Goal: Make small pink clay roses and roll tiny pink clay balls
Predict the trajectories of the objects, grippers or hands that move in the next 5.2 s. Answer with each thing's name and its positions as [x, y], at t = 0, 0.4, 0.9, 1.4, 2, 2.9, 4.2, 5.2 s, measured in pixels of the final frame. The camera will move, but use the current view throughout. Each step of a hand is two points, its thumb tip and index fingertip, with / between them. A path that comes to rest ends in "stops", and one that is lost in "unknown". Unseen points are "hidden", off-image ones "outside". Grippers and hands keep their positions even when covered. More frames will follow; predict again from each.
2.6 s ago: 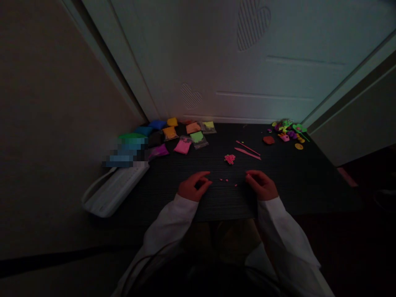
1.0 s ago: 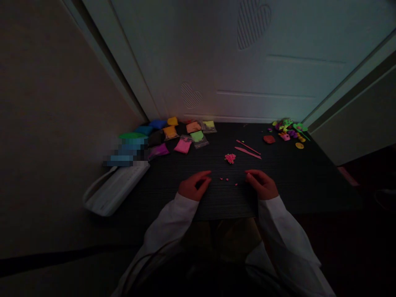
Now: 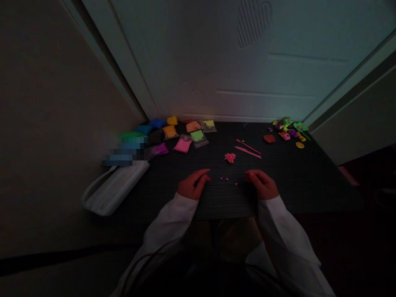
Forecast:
tiny pink clay ball: [222, 178] [222, 178] [222, 178] hidden hidden [223, 178] [188, 177] [187, 176]
tiny pink clay ball: [209, 178] [208, 177] [208, 179] [197, 184] stops
tiny pink clay ball: [247, 172] [247, 173] [240, 175] [205, 183] [204, 184] hidden [205, 184] [205, 184]
left hand: [208, 177]/[208, 170] [208, 178]/[207, 170] [207, 178]/[206, 170] [200, 183]/[200, 174] [200, 184]/[201, 175] [223, 179]/[220, 175] [187, 178]/[187, 176] [185, 176]/[185, 174]
right hand: [250, 174]/[246, 171] [248, 174]/[246, 171] [240, 177]/[238, 172] [205, 186]/[205, 179] [206, 187]/[206, 178] [235, 181]/[236, 174] [222, 180]/[224, 174] [225, 179]/[226, 173]

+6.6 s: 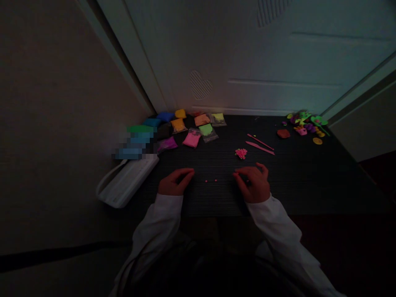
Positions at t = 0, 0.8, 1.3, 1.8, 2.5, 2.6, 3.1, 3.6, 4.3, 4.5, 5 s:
tiny pink clay ball: [194, 172] [193, 173] [191, 174] [193, 173] [198, 177] [200, 178] stops
tiny pink clay ball: [235, 172] [236, 171] [236, 172] [235, 172] [231, 174] [228, 176] [222, 179] stops
tiny pink clay ball: hidden hidden hidden hidden hidden hidden hidden hidden [248, 180] [242, 172] [238, 172]
left hand: [192, 173]/[192, 170] [192, 173]/[191, 172] [190, 173]/[189, 171] [191, 174]/[190, 172] [196, 180]/[196, 176] [198, 181]/[198, 176] [202, 182]/[201, 175] [201, 183]/[201, 175] [197, 179]/[197, 174] stops
right hand: [236, 176]/[237, 170] [236, 175]/[237, 169] [236, 175]/[236, 169] [235, 176]/[236, 169] [232, 178]/[233, 170] [230, 178]/[230, 171] [223, 182]/[223, 174] [227, 181]/[227, 173] [250, 182]/[249, 176] [244, 176]/[242, 170] [238, 174]/[237, 170]

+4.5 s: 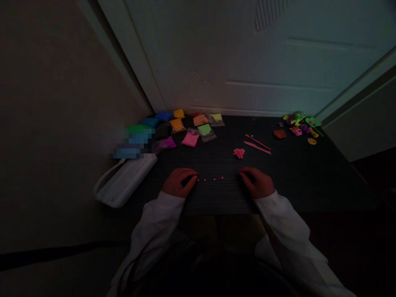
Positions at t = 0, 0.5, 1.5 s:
tiny pink clay ball: [240, 172] [236, 171] [232, 176]
left hand: [196, 178]/[196, 173] [197, 178]/[197, 173] [213, 179]/[211, 173]

